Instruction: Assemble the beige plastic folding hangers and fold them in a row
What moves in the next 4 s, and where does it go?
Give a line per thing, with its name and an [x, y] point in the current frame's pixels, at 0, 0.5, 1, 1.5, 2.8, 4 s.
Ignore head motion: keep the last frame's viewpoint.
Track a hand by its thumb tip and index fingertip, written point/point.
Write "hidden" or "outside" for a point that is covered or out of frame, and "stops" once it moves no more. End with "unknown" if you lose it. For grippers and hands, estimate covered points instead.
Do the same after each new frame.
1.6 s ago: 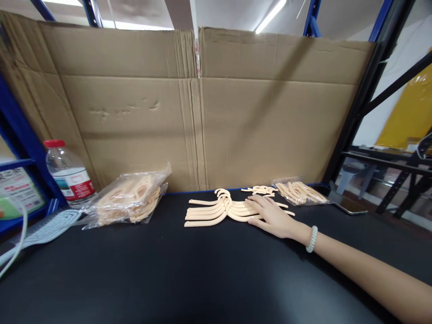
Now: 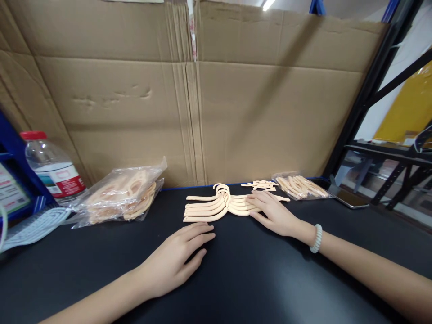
beige plastic folding hanger: [227, 209] [227, 209] [227, 209] [227, 209] [227, 211] [252, 217]
beige hanger end piece: hidden hidden hidden [254, 174] [165, 214] [177, 218]
left hand: [202, 251]/[218, 237] [202, 252]/[218, 239] [201, 252]/[218, 241] [200, 254]/[216, 243] [187, 215]/[185, 219] [192, 230]/[189, 232]
right hand: [251, 213]/[244, 203] [262, 187]/[257, 186] [252, 185]/[253, 185] [252, 174]/[252, 178] [233, 214]/[238, 215] [259, 221]/[254, 216]

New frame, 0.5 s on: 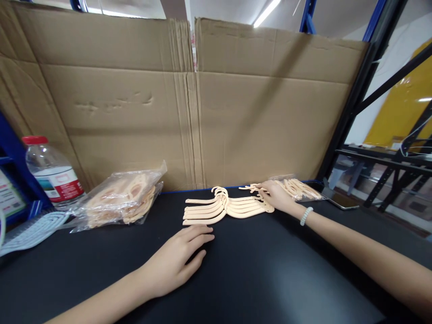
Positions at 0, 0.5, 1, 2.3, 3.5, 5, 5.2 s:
beige plastic folding hanger: [226, 212] [226, 212] [226, 212] [225, 212] [250, 217] [249, 216] [249, 210]
beige hanger end piece: hidden hidden [252, 177] [167, 215] [179, 219] [173, 225] [172, 229]
left hand: [202, 252]/[218, 240] [201, 253]/[217, 241] [200, 254]/[216, 243] [188, 216]/[186, 221] [194, 230]/[190, 232] [198, 230]/[186, 235] [200, 230]/[189, 234]
right hand: [259, 190]/[254, 188] [249, 187]/[250, 188] [249, 177]/[249, 181] [232, 216]/[236, 216] [256, 221]/[251, 216] [253, 225]/[253, 219] [254, 218]/[254, 209]

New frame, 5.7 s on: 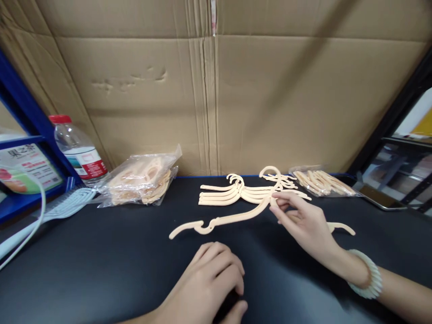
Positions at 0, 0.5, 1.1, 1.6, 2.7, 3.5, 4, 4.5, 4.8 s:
beige plastic folding hanger: [271, 198] [255, 220] [253, 220] [252, 218] [249, 213] stops
beige hanger end piece: [193, 226] [178, 241] [178, 241] [178, 236] [178, 225] stops
left hand: [236, 292]/[240, 295] [230, 274]/[243, 244] [229, 273]/[240, 239] [230, 273]/[240, 235] [231, 269]/[241, 228] [234, 280]/[254, 248] [235, 280]/[253, 249] stops
right hand: [274, 208]/[271, 198] [266, 225]/[258, 223] [262, 232]/[256, 203] [260, 227]/[255, 203] [282, 213]/[273, 202] [297, 219]/[300, 224] [298, 181]/[293, 185] [282, 173]/[281, 169] [283, 169]/[282, 168]

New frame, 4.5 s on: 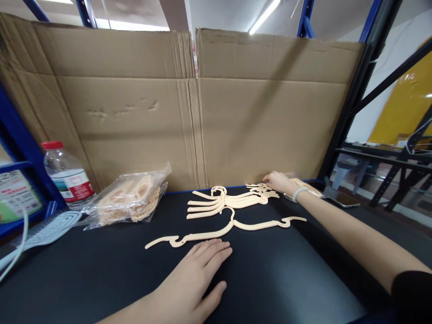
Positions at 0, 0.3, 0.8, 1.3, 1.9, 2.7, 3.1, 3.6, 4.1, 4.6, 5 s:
beige plastic folding hanger: [224, 206] [224, 206] [224, 206] [224, 206] [224, 196] [256, 203] [258, 213] [255, 221] [254, 226] [251, 220] [253, 216]
beige hanger end piece: hidden [263, 183] [253, 191] [204, 237] [194, 229] [173, 218] [178, 221] [176, 226] [173, 228] [175, 226] [178, 225]
left hand: [221, 283]/[237, 253] [221, 283]/[237, 253] [220, 261]/[228, 242] [219, 242]/[219, 254] [213, 233]/[205, 245] [190, 225]/[187, 229] [193, 230]/[190, 235] [194, 240]/[187, 242] [194, 243]/[184, 244] [194, 240]/[185, 243] [194, 236]/[187, 241]
right hand: [263, 183]/[263, 179] [264, 180]/[263, 179] [246, 198]/[244, 198] [224, 230]/[223, 231] [243, 202]/[244, 203] [264, 210]/[258, 208] [267, 215]/[260, 214] [266, 221]/[258, 220] [266, 224]/[256, 223] [266, 220]/[260, 222] [267, 218]/[259, 218]

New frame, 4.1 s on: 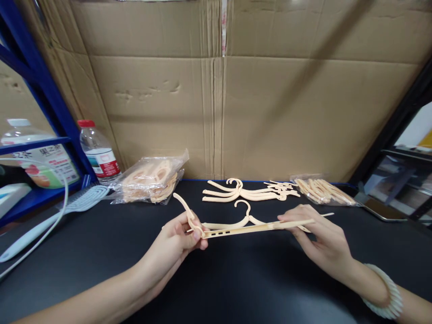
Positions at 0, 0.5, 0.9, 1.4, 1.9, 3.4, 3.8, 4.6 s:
beige plastic folding hanger: [280, 226] [276, 218] [280, 215] [276, 221] [268, 223] [256, 204] [250, 224] [251, 219]
beige hanger end piece: [190, 214] [193, 212] [196, 211] [193, 215] [188, 215] [177, 239] [179, 229] [182, 231]
left hand: [211, 232]/[200, 231] [211, 229]/[201, 230] [211, 226]/[203, 230] [211, 237]/[201, 234] [209, 235]/[197, 231] [237, 318]/[254, 303] [232, 306]/[242, 260] [226, 293]/[246, 257]
right hand: [290, 224]/[280, 222] [291, 221]/[284, 222] [292, 219]/[284, 218] [293, 223]/[284, 223] [292, 229]/[279, 226] [283, 226]/[270, 219] [277, 234]/[272, 242] [279, 229]/[271, 224]

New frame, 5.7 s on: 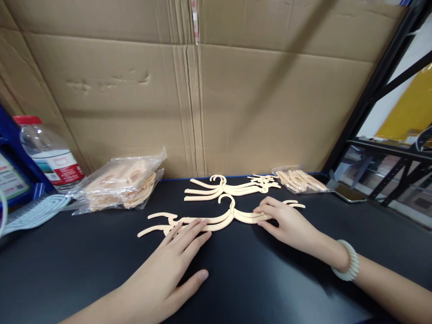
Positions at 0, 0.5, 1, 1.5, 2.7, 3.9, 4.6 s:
beige plastic folding hanger: [222, 192] [222, 192] [222, 192] [222, 192] [222, 192] [223, 192] [249, 186]
beige hanger end piece: hidden hidden hidden hidden [264, 168] [184, 235] [156, 210]
left hand: [203, 268]/[214, 236] [201, 274]/[224, 250] [201, 275]/[224, 254] [201, 278]/[224, 255] [202, 277]/[222, 255] [207, 246]/[198, 250] [181, 220]/[181, 224]
right hand: [263, 219]/[254, 216] [262, 220]/[253, 214] [262, 220]/[253, 216] [271, 190]/[266, 186] [270, 167]/[265, 169] [241, 196]/[243, 196] [258, 197]/[251, 197]

